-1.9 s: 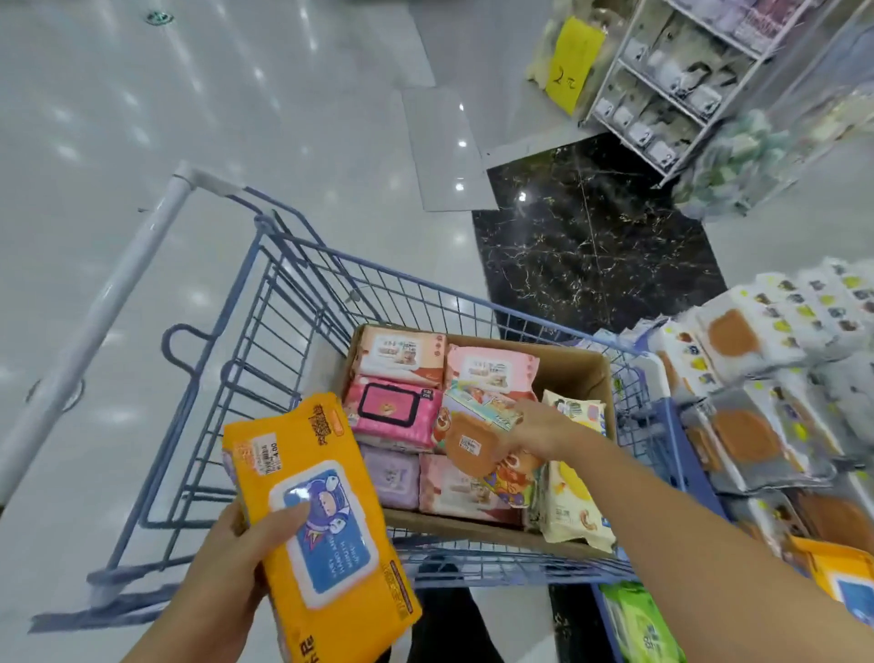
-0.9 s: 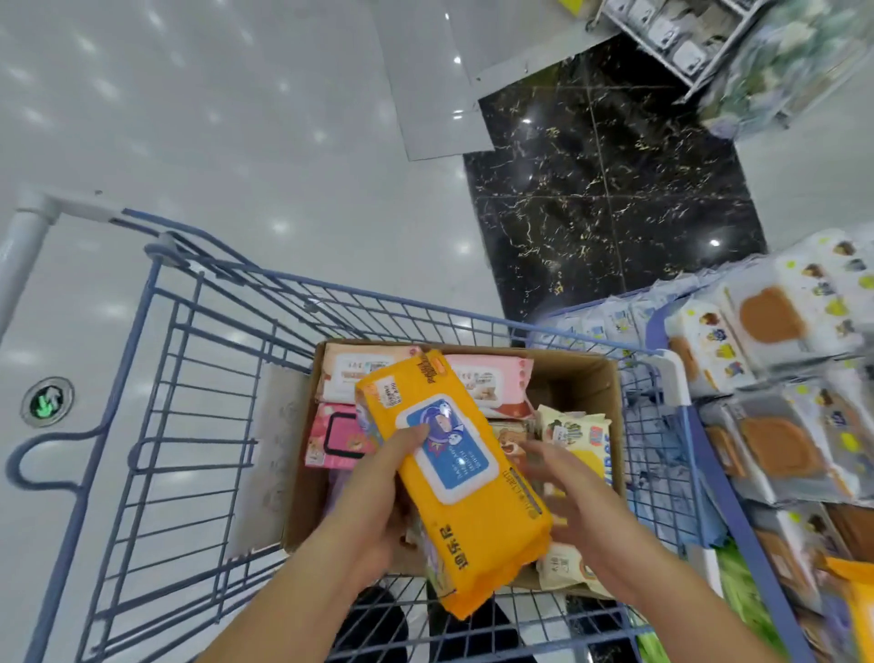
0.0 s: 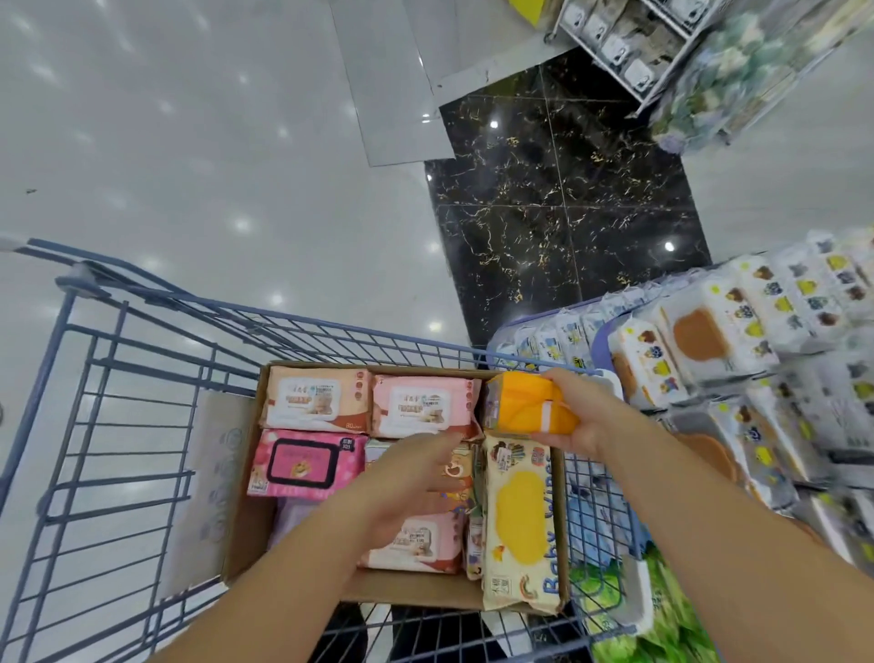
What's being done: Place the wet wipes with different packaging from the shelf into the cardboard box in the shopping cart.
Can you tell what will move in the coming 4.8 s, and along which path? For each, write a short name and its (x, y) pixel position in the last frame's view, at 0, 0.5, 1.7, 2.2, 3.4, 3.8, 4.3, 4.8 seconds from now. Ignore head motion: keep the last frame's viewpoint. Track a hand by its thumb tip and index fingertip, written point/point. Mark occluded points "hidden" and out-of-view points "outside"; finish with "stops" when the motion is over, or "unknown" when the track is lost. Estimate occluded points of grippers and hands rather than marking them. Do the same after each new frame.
large orange wipes pack: (530, 405) (508, 401) stops
small orange wipes pack: (789, 603) (789, 603) (789, 603) (789, 603) (797, 646) outside outside (245, 561)
small orange wipes pack: hidden hidden outside outside outside outside outside (444, 578)
left hand: (459, 434)/(461, 446) (393, 480)/(396, 474) outside outside outside/(778, 602) outside/(809, 661) outside/(671, 612) (265, 557)/(247, 539)
right hand: (536, 379)/(539, 386) (495, 411)/(500, 424) outside unknown

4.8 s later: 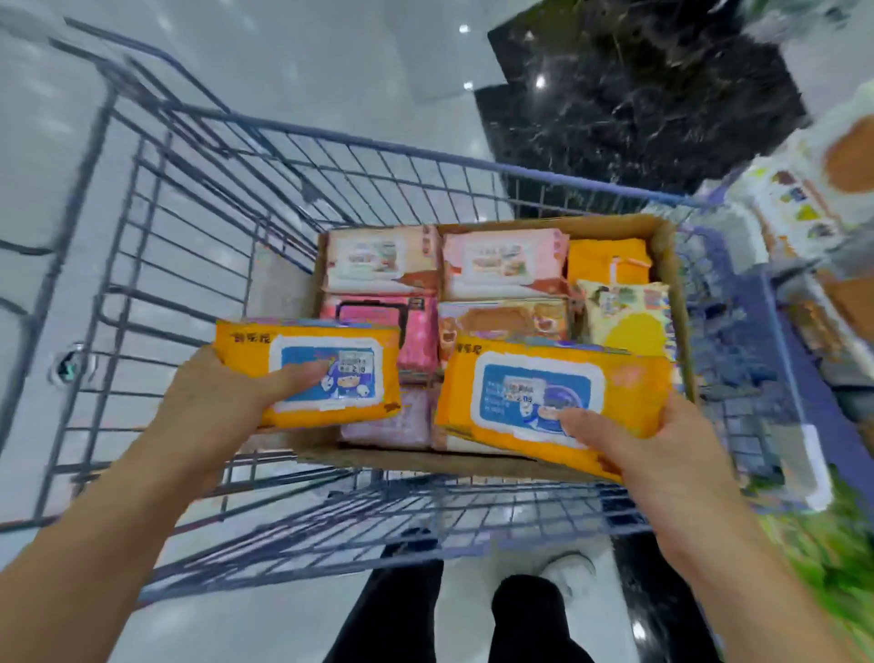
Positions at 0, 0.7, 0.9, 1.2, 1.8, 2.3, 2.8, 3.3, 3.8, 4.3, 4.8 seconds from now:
small orange wipes pack: (311, 373) (382, 420) (388, 419) (388, 416) (359, 394) stops
small orange wipes pack: (550, 403) (495, 414) (491, 415) (491, 412) (516, 420) stops
left hand: (333, 368)/(313, 357) (377, 413)/(339, 398) (381, 416)/(357, 394) (389, 419)/(367, 401) (602, 433)/(565, 419) unknown
right hand: (560, 419)/(584, 392) (505, 413)/(551, 384) (494, 404)/(528, 382) (491, 401)/(521, 380) (783, 543)/(759, 512) unknown

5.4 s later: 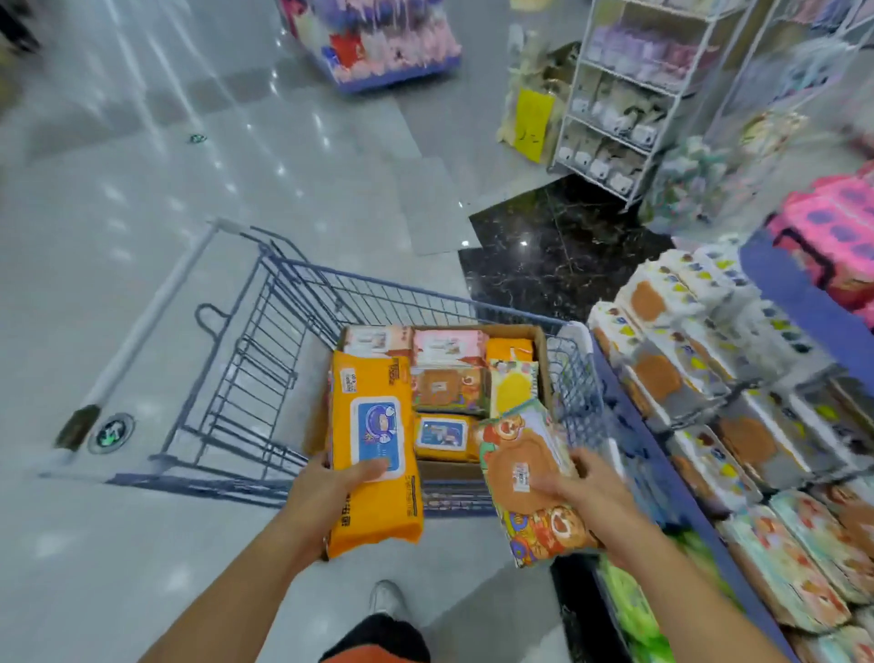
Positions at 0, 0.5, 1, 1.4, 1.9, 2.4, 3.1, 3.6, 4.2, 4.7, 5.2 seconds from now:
large orange wipes pack: (374, 448) (269, 401) (286, 365) (410, 373) (519, 399) (523, 395) stops
bear-print wipes pack with brown lid: (530, 481) (367, 410) (350, 416) stops
left hand: (390, 464)/(373, 445) (287, 387)/(274, 395) (299, 346)/(292, 364) (411, 361)/(407, 366) (508, 375)/(508, 404) (501, 369)/(502, 378) (551, 394)/(556, 408) outside unknown
right hand: (532, 487)/(542, 465) (356, 402)/(378, 378) (343, 398)/(352, 399) (448, 349)/(449, 350) (532, 391)/(543, 371) (546, 384)/(554, 382) (620, 506)/(608, 503) outside unknown

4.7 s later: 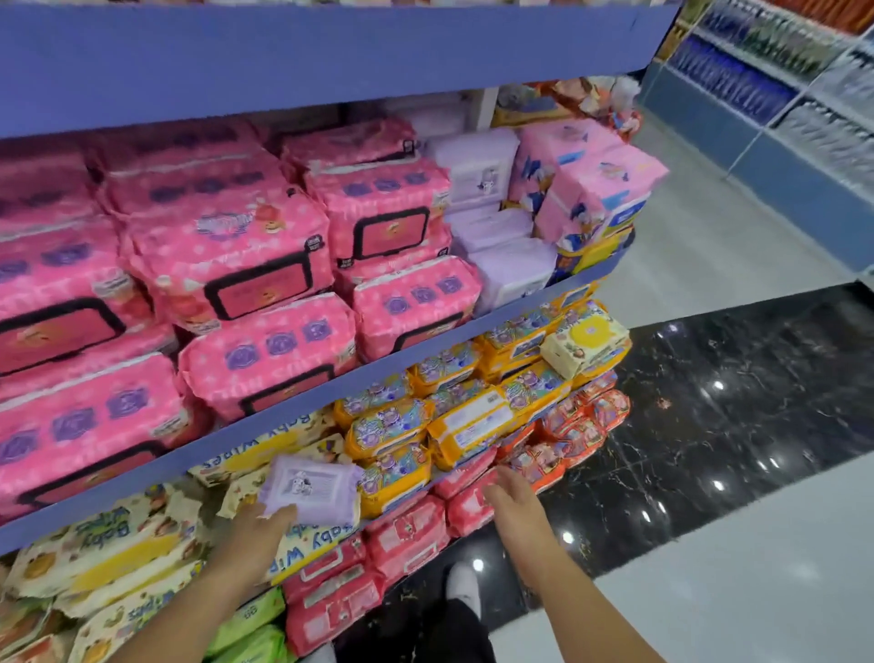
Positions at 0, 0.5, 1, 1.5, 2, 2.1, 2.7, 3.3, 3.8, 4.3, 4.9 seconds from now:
lavender wipes pack: (311, 491) (316, 499) (321, 498) (330, 496) outside outside hidden hidden hidden hidden hidden
small orange wipes pack: (471, 424) (471, 424) (459, 428) (504, 463) (427, 655) outside hidden hidden hidden hidden hidden
left hand: (297, 499)/(281, 505) (312, 486)/(295, 495) unknown
right hand: (482, 486)/(494, 462) (495, 441)/(476, 385) (473, 438)/(476, 413) (498, 467)/(504, 456) outside outside unknown

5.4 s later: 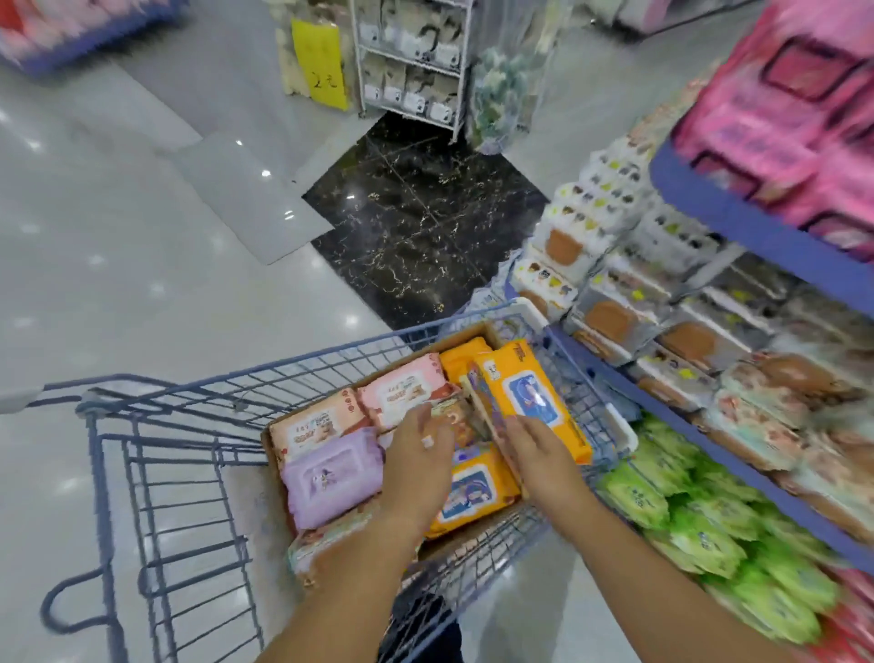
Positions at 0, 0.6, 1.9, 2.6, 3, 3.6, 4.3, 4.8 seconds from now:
left hand: (458, 420)/(451, 405) outside outside outside outside outside unknown
right hand: (520, 420)/(514, 421) outside unknown

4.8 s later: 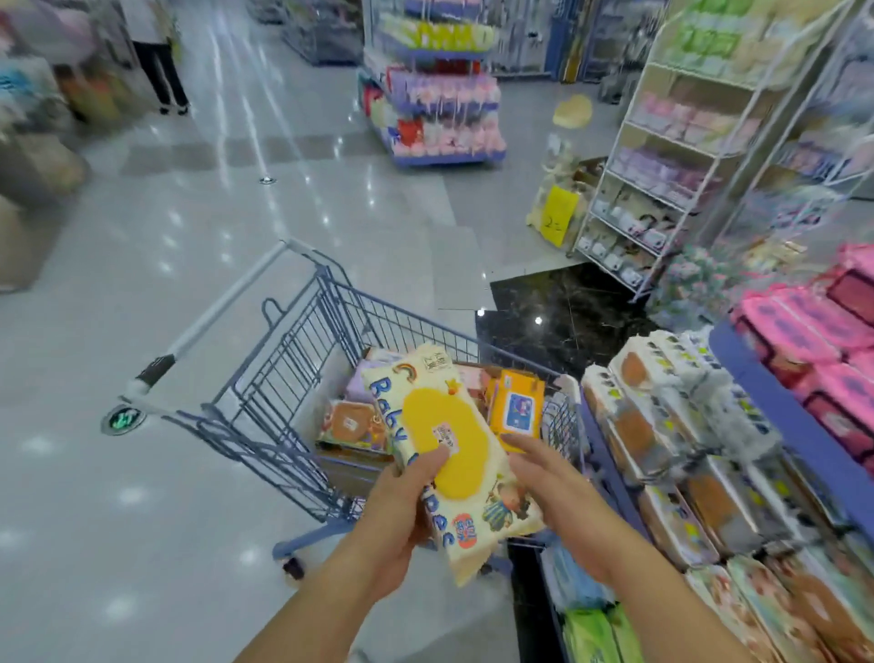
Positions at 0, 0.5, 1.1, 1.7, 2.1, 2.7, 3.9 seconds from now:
bear-print wipes pack with brown lid: (355, 425) (355, 425) (355, 425) (355, 425) (362, 424) (363, 438) (373, 434)
cream Baby Wipes pack with yellow lid: (448, 454) (449, 365) (447, 372) (446, 359) (454, 362) stops
left hand: (460, 452)/(457, 447) (448, 349)/(451, 360) (446, 366)/(456, 377) (444, 369)/(446, 371) (345, 390)/(341, 386) (359, 417)/(340, 421) (373, 404)/(358, 424)
right hand: (494, 453)/(492, 435) (464, 375)/(466, 373) (459, 368)/(463, 365) (468, 357)/(470, 342) (433, 407)/(456, 400) (421, 435)/(458, 432) (427, 418)/(434, 435)

